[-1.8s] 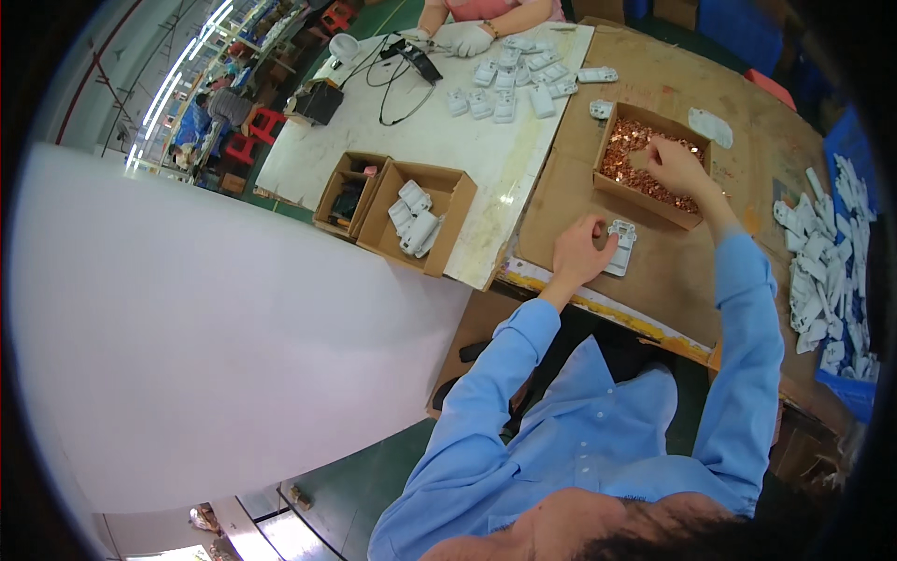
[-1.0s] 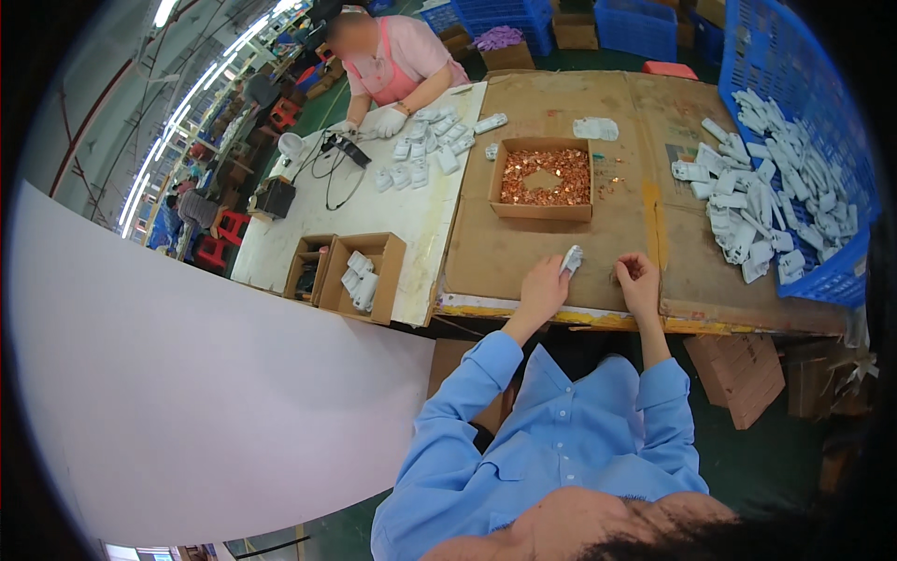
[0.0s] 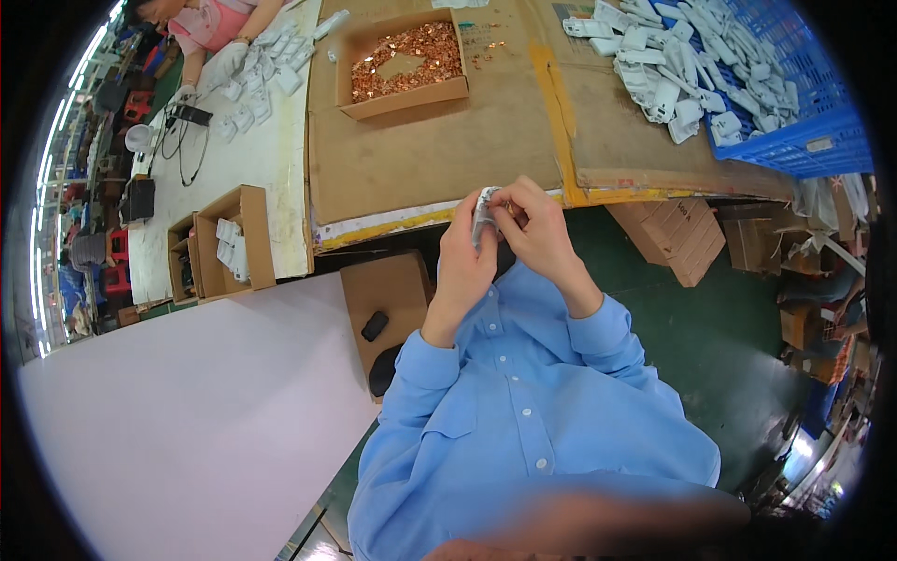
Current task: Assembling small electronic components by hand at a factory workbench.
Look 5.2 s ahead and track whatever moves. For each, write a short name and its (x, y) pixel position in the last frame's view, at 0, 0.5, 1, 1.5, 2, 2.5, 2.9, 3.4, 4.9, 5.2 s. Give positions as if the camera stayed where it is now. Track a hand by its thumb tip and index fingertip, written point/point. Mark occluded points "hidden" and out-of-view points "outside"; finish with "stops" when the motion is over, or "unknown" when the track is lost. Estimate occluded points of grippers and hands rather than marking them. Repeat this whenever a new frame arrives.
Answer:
white plastic housing: (484, 215) (489, 222) (500, 226) (504, 230) (500, 225) (502, 230) (497, 226) (500, 228) (331, 194) (263, 143)
left hand: (489, 226)/(483, 191) (504, 233)/(494, 196) (497, 225)/(502, 214) (500, 231)/(504, 222) (500, 227)/(500, 216) (502, 236)/(503, 222) (499, 233)/(497, 222) (502, 234)/(500, 223) (316, 183)/(328, 176) (251, 143)/(232, 152)
right hand: (496, 209)/(496, 204) (501, 209)/(507, 203) (506, 225)/(516, 217) (511, 230)/(521, 223) (510, 226)/(517, 218) (513, 232)/(517, 220) (507, 232)/(510, 219) (510, 229)/(514, 218) (534, 139)/(537, 138) (528, 136)/(533, 134)

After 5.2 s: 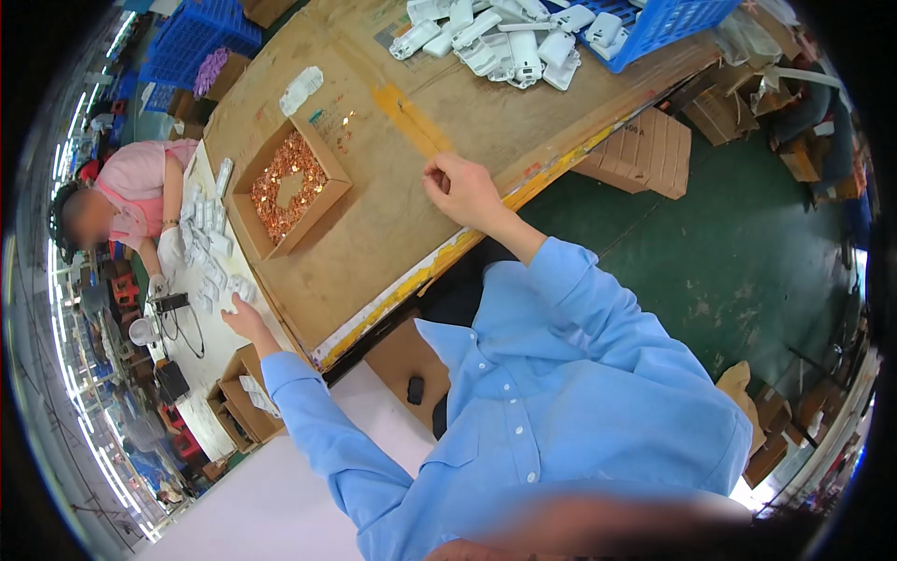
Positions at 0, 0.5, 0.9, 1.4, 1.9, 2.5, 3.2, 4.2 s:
white plastic housing: (413, 41) (413, 41) (420, 38) (375, 204) (374, 244) stops
left hand: (230, 295)/(221, 308) (300, 254)/(299, 263) (312, 248)/(316, 263) (325, 246)/(319, 269) (324, 246)/(320, 267) (325, 247)/(322, 268) (327, 244)/(325, 262) (326, 242)/(326, 261)
right hand: (427, 182)/(432, 176) (435, 132)/(437, 119) (437, 40)/(435, 35) (388, 210)/(400, 200) (286, 171)/(284, 165) (301, 157)/(303, 155) (315, 152)/(312, 152) (301, 172)/(303, 164)

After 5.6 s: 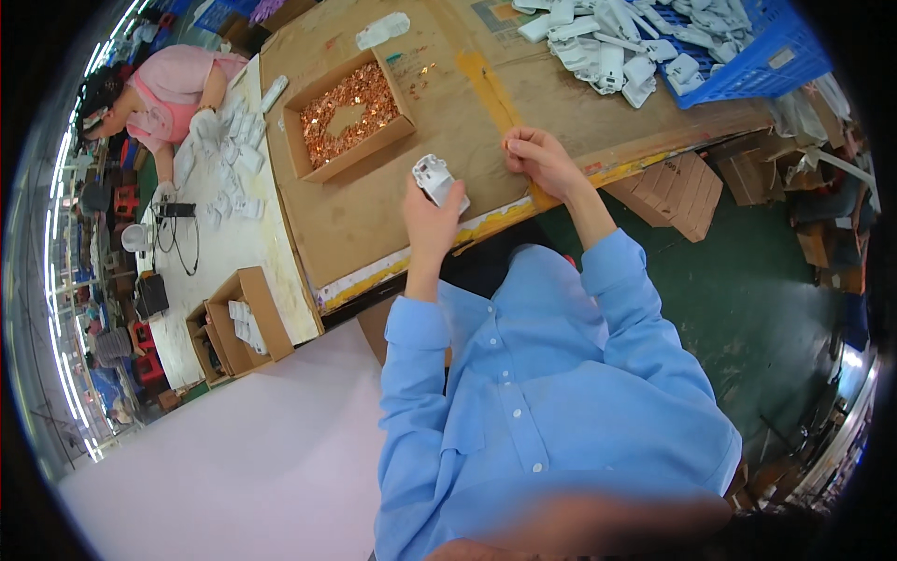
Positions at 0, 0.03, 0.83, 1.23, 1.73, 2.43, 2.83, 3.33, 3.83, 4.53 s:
white plastic housing: (439, 184) (443, 188) (473, 229) (480, 235) (489, 244) (488, 259) (492, 255) (492, 253) (488, 253) (465, 242)
left hand: (458, 187)/(427, 172) (463, 190)/(437, 174) (489, 234)/(476, 209) (494, 240)/(480, 212) (500, 251)/(497, 224) (486, 261)/(492, 232) (486, 247)/(493, 237) (488, 250)/(497, 241) (486, 250)/(493, 242) (471, 251)/(465, 231)
right hand: (507, 147)/(504, 150) (506, 151)/(504, 154) (482, 232)/(489, 226) (487, 233)/(496, 229) (495, 245)/(508, 225) (496, 248)/(506, 234) (496, 240)/(512, 232) (495, 244)/(516, 236) (496, 245)/(510, 233) (471, 227)/(489, 216)

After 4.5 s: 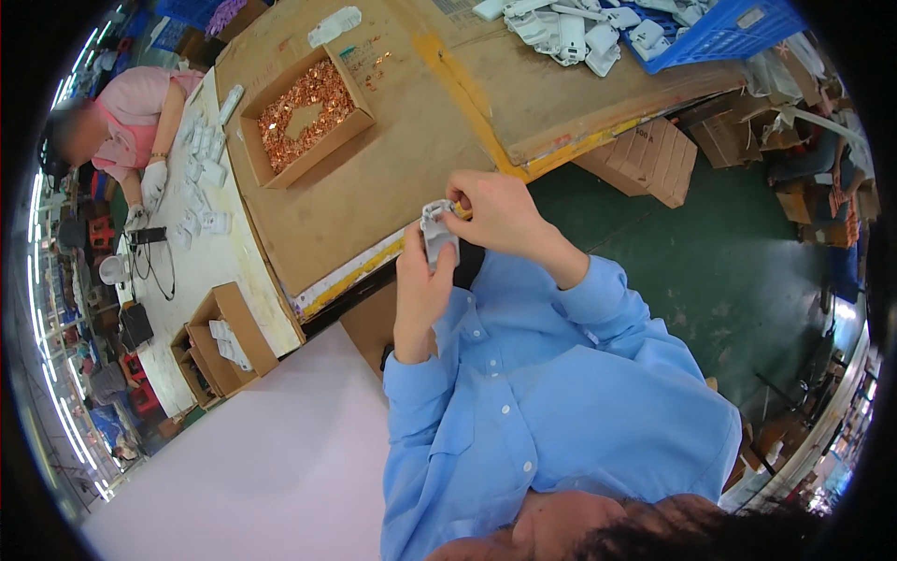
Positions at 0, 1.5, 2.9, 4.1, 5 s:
white plastic housing: hidden outside (350, 209) (361, 206) (456, 241)
left hand: (446, 241)/(438, 221) (334, 210)/(315, 202) (338, 208)/(333, 209) (341, 198)/(337, 187) (455, 242)/(457, 225)
right hand: (445, 216)/(462, 203) (499, 7)/outside (304, 126)/(306, 118) (437, 171)/(432, 161) (472, 240)/(468, 231)

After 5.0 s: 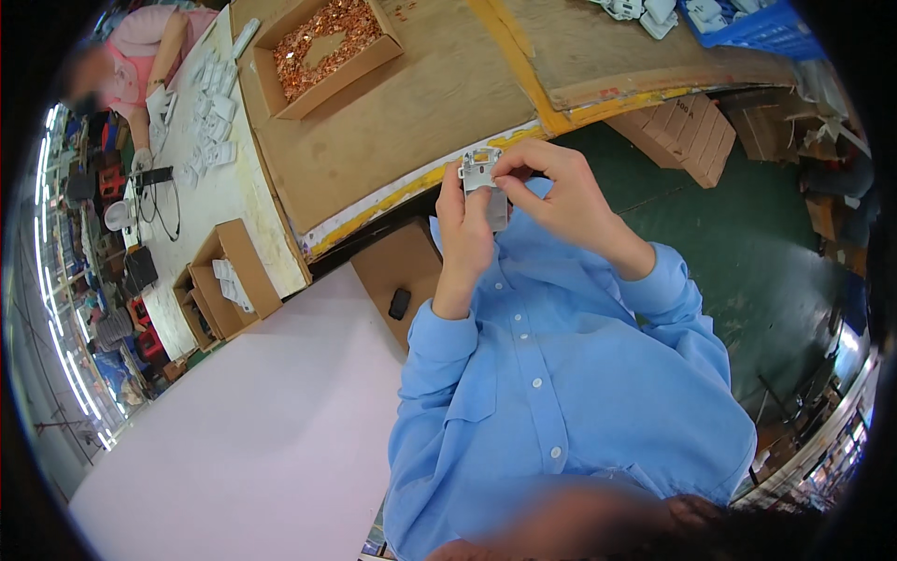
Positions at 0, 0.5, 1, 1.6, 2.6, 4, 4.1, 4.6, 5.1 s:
white plastic housing: (484, 182) (490, 177) (492, 180) (493, 183) (489, 183) (231, 161) stops
white plastic housing: hidden hidden hidden hidden hidden hidden hidden outside (350, 149)
left hand: (482, 184)/(486, 166) (496, 191)/(495, 166) (484, 177)/(495, 173) (493, 184)/(500, 181) (494, 188)/(496, 178) (345, 143)/(330, 136) (354, 141)/(338, 130) (359, 142)/(337, 127) (339, 142)/(334, 144)
right hand: (503, 183)/(499, 173) (503, 175)/(511, 159) (498, 175)/(504, 158) (502, 181)/(513, 164) (501, 181)/(507, 161) outside outside outside (320, 122)/(316, 113)

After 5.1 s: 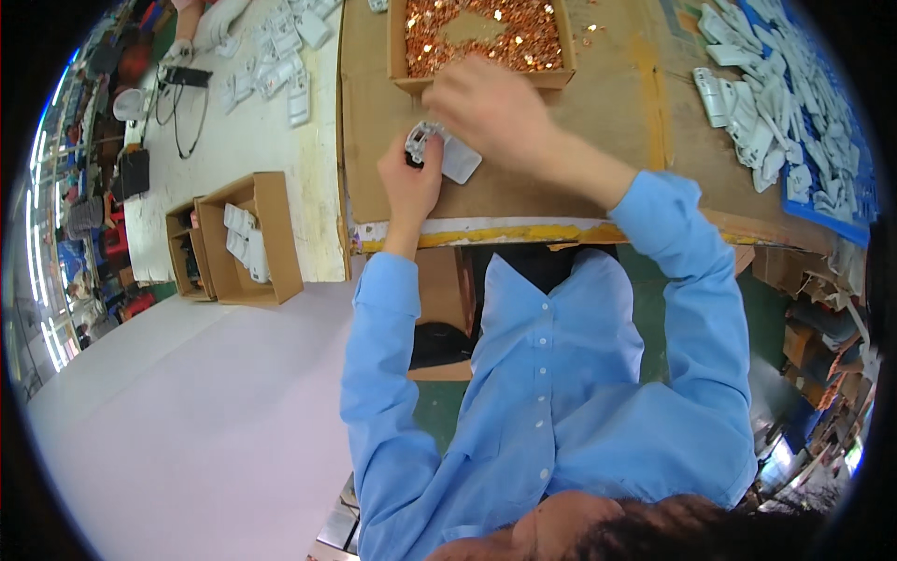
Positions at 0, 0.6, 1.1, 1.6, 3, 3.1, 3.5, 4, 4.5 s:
white plastic housing: (446, 151) (444, 150) (443, 146) (517, 181) (599, 273) (599, 274) stops
left hand: (438, 139)/(429, 136) (437, 136)/(429, 135) (429, 133)/(425, 136) (499, 158)/(520, 154) (594, 268)/(601, 267) (594, 268)/(601, 267) (588, 271)/(592, 269) (589, 275)/(589, 271) (594, 274)/(597, 270)
right hand: (441, 113)/(442, 102) (453, 30)/(458, 28) (466, 33)/(472, 26) (608, 263)/(609, 258) (610, 274)/(615, 261) stops

